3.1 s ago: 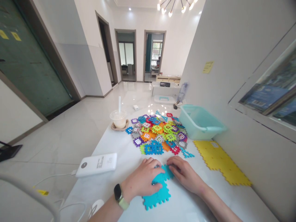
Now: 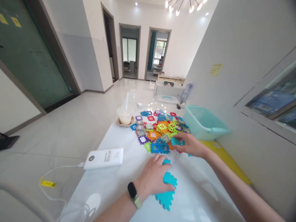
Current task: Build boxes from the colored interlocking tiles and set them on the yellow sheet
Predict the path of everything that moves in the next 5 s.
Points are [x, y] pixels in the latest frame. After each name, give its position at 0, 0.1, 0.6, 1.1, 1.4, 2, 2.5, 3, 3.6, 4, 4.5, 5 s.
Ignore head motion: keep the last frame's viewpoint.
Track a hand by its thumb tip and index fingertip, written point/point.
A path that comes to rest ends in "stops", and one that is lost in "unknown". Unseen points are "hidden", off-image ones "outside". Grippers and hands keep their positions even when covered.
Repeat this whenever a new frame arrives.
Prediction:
teal interlocking tile panel: [166, 187] [164, 186] [166, 181] [166, 180] [167, 182] [160, 169] [161, 171] [161, 170] [160, 172] [160, 170] [160, 172] [159, 173]
teal square tile: [177, 142] [179, 152] [176, 161] [189, 161] [184, 160] [183, 165] [183, 164] [180, 162] [177, 163] stops
teal triangular tile: [190, 153] [190, 153] [190, 153] [190, 153] [190, 153] [190, 153] [190, 153] [190, 153] [190, 153] [189, 150] [186, 154] [179, 166]
left hand: [176, 192]/[172, 169] [176, 187]/[169, 160] [174, 183]/[170, 162] [163, 160]/[164, 158] [174, 198]/[174, 167] [159, 184]/[170, 159] [159, 186]/[171, 161] [163, 189]/[170, 167] [164, 190]/[171, 168] [168, 189]/[174, 164] [167, 190]/[173, 164] [167, 189]/[172, 166]
right hand: [174, 145]/[172, 140] [176, 156]/[173, 149] [169, 168]/[168, 161] [187, 159]/[176, 153] [185, 160]/[176, 152] [181, 170]/[173, 161] [182, 170]/[174, 161] [178, 168]/[171, 161] [173, 169]/[170, 161] [185, 150]/[184, 152] [189, 155]/[192, 156] [182, 166]/[182, 166]

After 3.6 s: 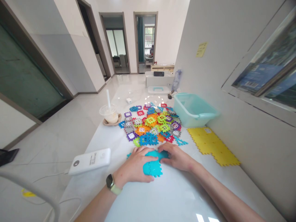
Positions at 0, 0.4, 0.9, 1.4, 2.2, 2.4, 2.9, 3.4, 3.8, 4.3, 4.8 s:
teal triangular tile: [181, 142] [180, 140] [177, 144] [170, 157] [170, 156] [170, 157] [169, 158] [171, 156] stops
left hand: [152, 182]/[159, 161] [156, 181]/[162, 156] [156, 182]/[161, 157] [156, 182]/[160, 159] [156, 181]/[161, 158] [156, 181]/[160, 158] [156, 180]/[160, 158] [156, 180]/[160, 157] [155, 180]/[160, 157] [155, 180]/[159, 157] [155, 179]/[158, 152]
right hand: [161, 161]/[158, 154] [173, 141]/[173, 142] [178, 145]/[181, 146] [170, 157]/[170, 157] [170, 157]/[170, 158] [171, 157]/[170, 158] [170, 155]/[169, 157] [170, 163]/[167, 157] [166, 162]/[165, 155] [165, 162]/[164, 155] [164, 163]/[163, 154]

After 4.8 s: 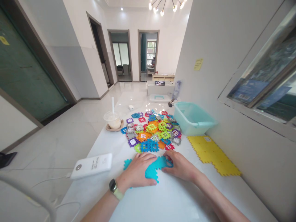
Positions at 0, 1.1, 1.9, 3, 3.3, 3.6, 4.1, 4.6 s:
teal square tile: [160, 162] [160, 162] [160, 162] [160, 162] [158, 156] [159, 157] stops
teal triangular tile: [169, 163] [171, 163] [171, 163] [171, 163] [167, 157] hidden hidden hidden
teal triangular tile: hidden hidden [159, 117] [160, 119] [161, 128] [160, 171] stops
left hand: [156, 186]/[159, 159] [159, 187]/[159, 162] [159, 184]/[159, 157] [160, 185]/[160, 157] [158, 179]/[156, 158] [157, 182]/[157, 162] [155, 184]/[158, 164] [155, 182]/[159, 170]
right hand: [164, 170]/[164, 160] [162, 120]/[162, 119] [159, 117]/[160, 115] [159, 117]/[160, 117] [161, 128]/[161, 127] [163, 172]/[163, 170] [160, 170]/[157, 169] [167, 172]/[165, 168]

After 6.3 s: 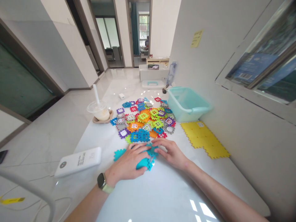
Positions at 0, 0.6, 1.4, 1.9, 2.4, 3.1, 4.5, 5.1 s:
teal interlocking tile panel: [137, 161] [137, 161] [135, 160] [135, 162] [136, 161] [135, 167] [147, 168] [148, 170]
teal square tile: [152, 150] [152, 151] [151, 150] [150, 154] [150, 154] [143, 141] [148, 136] [151, 137]
teal triangular tile: [151, 163] [150, 163] [151, 161] [150, 165] [150, 165] [152, 146] [158, 139] [161, 140]
left hand: [144, 169]/[151, 161] [144, 169]/[150, 160] [147, 172]/[152, 163] [148, 178]/[152, 145] [147, 181]/[151, 144] [138, 145]/[135, 132] [144, 156]/[141, 133] [150, 156]/[144, 139]
right hand: [155, 150]/[152, 148] [158, 159]/[157, 155] [156, 157]/[157, 160] [154, 165]/[148, 150] [154, 164]/[150, 151] [157, 145]/[156, 153] [158, 143]/[164, 150] [152, 152]/[149, 148]

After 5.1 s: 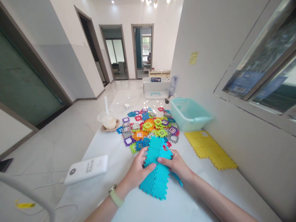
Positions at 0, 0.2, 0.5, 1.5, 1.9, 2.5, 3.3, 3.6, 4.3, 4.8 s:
teal interlocking tile panel: [155, 178] [157, 183] [159, 199] [142, 191] stops
teal square tile: [156, 146] [155, 148] [160, 147] [160, 163] [159, 166] [155, 161] [150, 159] [150, 158] [149, 160] [145, 157]
teal triangular tile: [166, 149] [165, 151] [170, 148] [154, 153] [152, 154] [148, 150] [152, 166] [150, 166] [151, 169] [148, 167]
left hand: [156, 165]/[150, 148] [159, 170]/[148, 147] [164, 187]/[156, 152] [155, 163]/[150, 144] [152, 158]/[150, 148] [147, 151]/[146, 143] [146, 151]/[150, 144] [144, 150]/[152, 145] [145, 154]/[153, 152] [140, 149]/[151, 150]
right hand: [158, 161]/[155, 157] [157, 162]/[154, 158] [161, 153]/[160, 152] [154, 175]/[146, 163] [154, 177]/[154, 170] [156, 164]/[156, 170] [156, 168]/[155, 170] [157, 170]/[152, 170] [158, 172]/[152, 172] [153, 165]/[153, 153]

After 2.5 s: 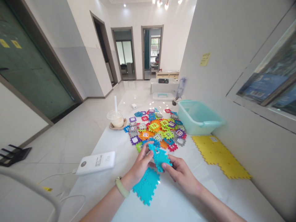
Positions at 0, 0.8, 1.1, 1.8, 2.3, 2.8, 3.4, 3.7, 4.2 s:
teal square tile: [161, 160] [156, 157] [156, 157] [155, 159] [151, 156] [150, 155] [151, 158] [155, 160] [156, 156]
teal triangular tile: [154, 149] [158, 165] [156, 165] [156, 167] [153, 166] [152, 162] [153, 167] [156, 169] [162, 162]
left hand: [154, 150]/[152, 142] [153, 150]/[156, 143] [150, 149]/[159, 145] [151, 152]/[159, 152] [146, 147]/[157, 150] [145, 148]/[153, 149] [146, 151]/[154, 151] [150, 153]/[158, 151] [151, 151]/[159, 146]
right hand: [162, 163]/[161, 169] [161, 167]/[161, 169] [163, 169]/[158, 169] [163, 171]/[157, 170] [158, 164]/[159, 152] [165, 168]/[161, 153] [160, 176]/[159, 166] [165, 171]/[159, 170] [163, 165]/[161, 167]

